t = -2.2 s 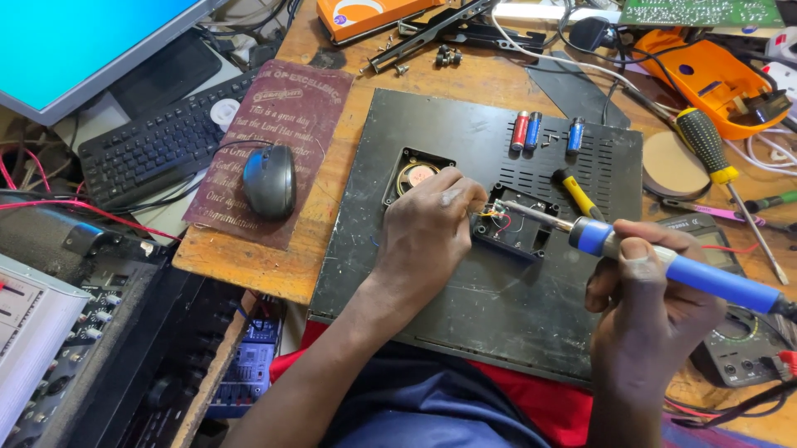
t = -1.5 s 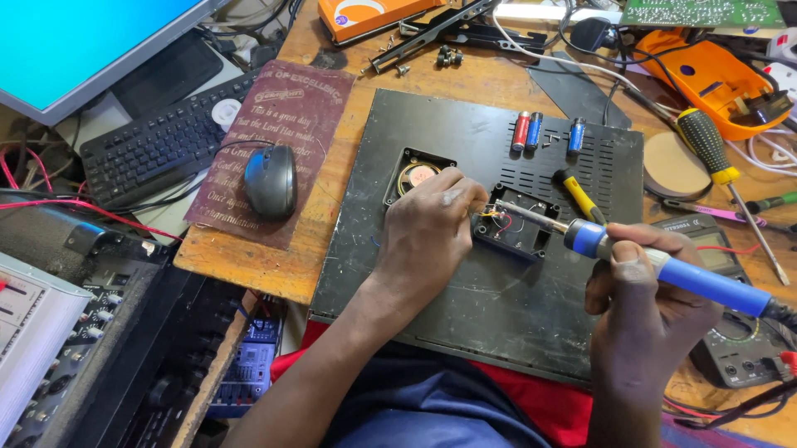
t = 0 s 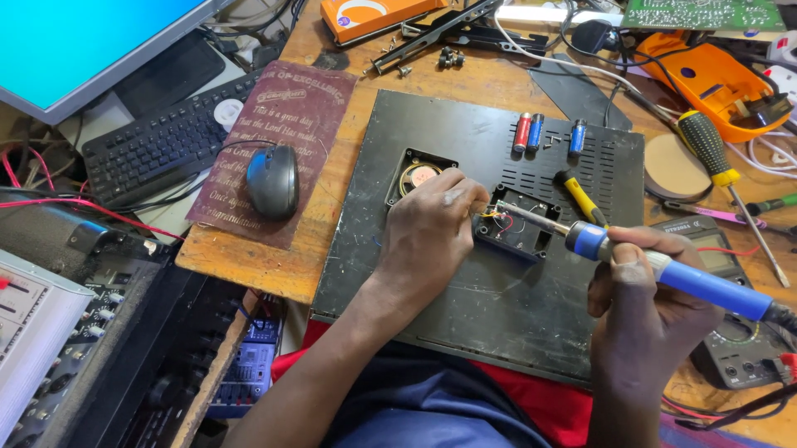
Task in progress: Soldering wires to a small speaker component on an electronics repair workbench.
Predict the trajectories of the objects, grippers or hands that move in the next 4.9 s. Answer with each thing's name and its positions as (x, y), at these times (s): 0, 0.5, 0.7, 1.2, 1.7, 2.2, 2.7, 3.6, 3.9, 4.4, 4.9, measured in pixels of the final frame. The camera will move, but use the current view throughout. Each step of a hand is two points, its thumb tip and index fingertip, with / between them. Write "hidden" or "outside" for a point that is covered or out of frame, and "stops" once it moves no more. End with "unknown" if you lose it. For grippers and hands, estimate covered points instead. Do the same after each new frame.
blue-handled soldering iron: (643, 259) (659, 260) (661, 259) (661, 251) (760, 283) (735, 281) (728, 276) (726, 280) (724, 280) (701, 286) (611, 279)
thin piece of solder wire: hidden hidden hidden hidden hidden (497, 336) (497, 336) (497, 336) (478, 355) (518, 308) (545, 306)
left hand: (460, 210)/(480, 207) (459, 208)/(479, 208) (457, 209)/(479, 208) (422, 182)/(430, 184) (400, 230)/(409, 224) (541, 299)/(545, 288) (456, 239)/(467, 217) (451, 377)/(465, 348) (471, 366)/(454, 368) (505, 310)/(494, 313) (532, 298)/(514, 306)
right hand: (624, 247)/(615, 238) (655, 253)/(644, 245) (659, 250)/(648, 243) (663, 255)/(670, 230) (729, 298)/(779, 277) (714, 289)/(753, 266) (707, 286)/(743, 263) (703, 289)/(740, 266) (701, 290)/(739, 265) (660, 300)/(717, 280) (542, 322)/(609, 277)

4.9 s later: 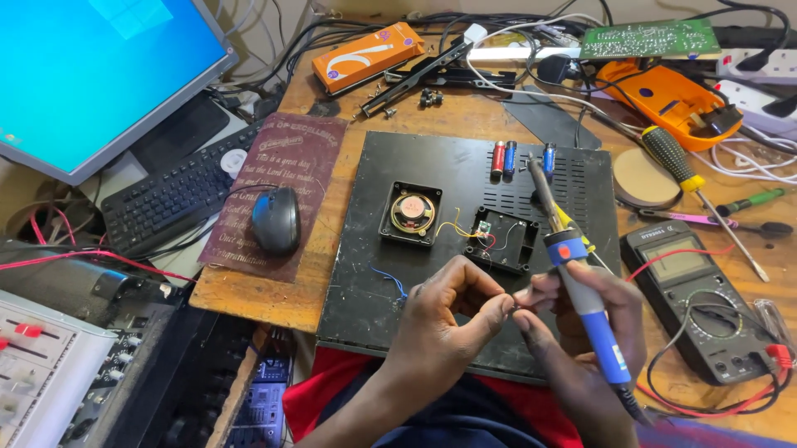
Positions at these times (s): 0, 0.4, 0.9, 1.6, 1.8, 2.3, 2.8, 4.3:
blue-handled soldering iron: (578, 276) (608, 271) (640, 255) (635, 199) (601, 152) (564, 144) (548, 203) (572, 252)
black case half with circuit board and wires: (501, 240) (501, 240) (501, 240) (501, 240) (501, 240) (501, 240) (501, 239) (509, 278)
small speaker in black square housing: (411, 213) (411, 213) (411, 213) (411, 213) (411, 213) (411, 212) (410, 211) (432, 222)
thin piece of solder wire: (516, 302) (523, 294) (575, 277) (563, 231) hidden hidden hidden hidden
left hand: (509, 299)/(495, 308) (502, 295)/(493, 295) (504, 303)/(497, 299) (495, 294)/(489, 291) (486, 200)/(480, 202) (467, 175)/(469, 169) (431, 256)/(409, 180) (434, 301)/(445, 235)
right hand: (523, 322)/(576, 274) (551, 296)/(609, 262) (591, 275)/(634, 231) (578, 230)/(621, 175) (550, 192)/(585, 135) (537, 173)/(547, 123) (510, 274)/(533, 191) (528, 311)/(557, 237)

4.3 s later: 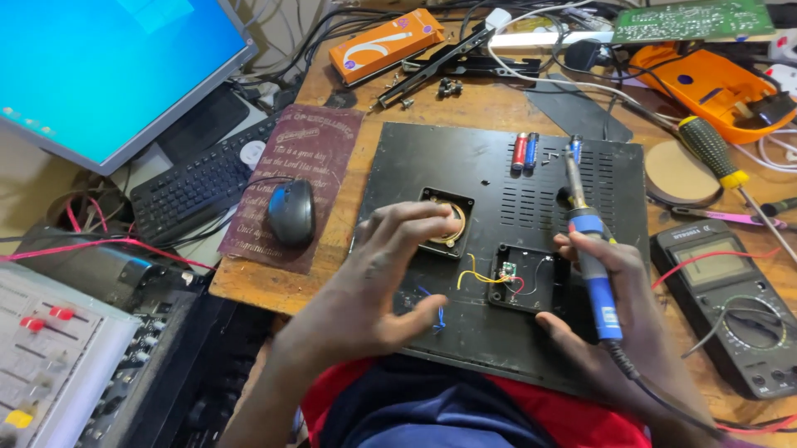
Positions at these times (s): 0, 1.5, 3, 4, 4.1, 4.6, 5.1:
blue-handled soldering iron: (593, 255) (596, 293) (597, 287) (657, 299) (651, 302) (641, 299) (636, 299)
short blue wire: (437, 311) (519, 323) (506, 310) (489, 262) stops
left hand: (444, 303)/(457, 235) (513, 323)/(506, 317) (492, 304)/(492, 299) (477, 269)/(490, 247) (484, 267)/(490, 247) stops
right hand: (543, 316)/(577, 239) (533, 333)/(600, 304) (534, 324)/(608, 282) (678, 297)/(658, 289) (673, 298)/(655, 293) (657, 291)/(641, 290) (650, 290)/(638, 292)

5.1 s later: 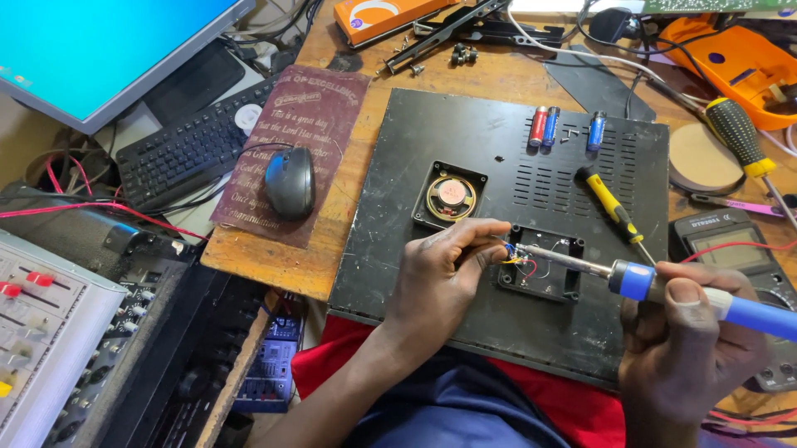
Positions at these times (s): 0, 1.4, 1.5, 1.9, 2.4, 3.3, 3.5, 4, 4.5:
right hand: (682, 281)/(665, 282) (672, 293)/(661, 291) (671, 293)/(662, 291) (674, 294)/(666, 292) (674, 294)/(665, 291) (671, 295)/(663, 291) (677, 296)/(668, 293) (685, 295)/(671, 294) (686, 296)/(673, 292)

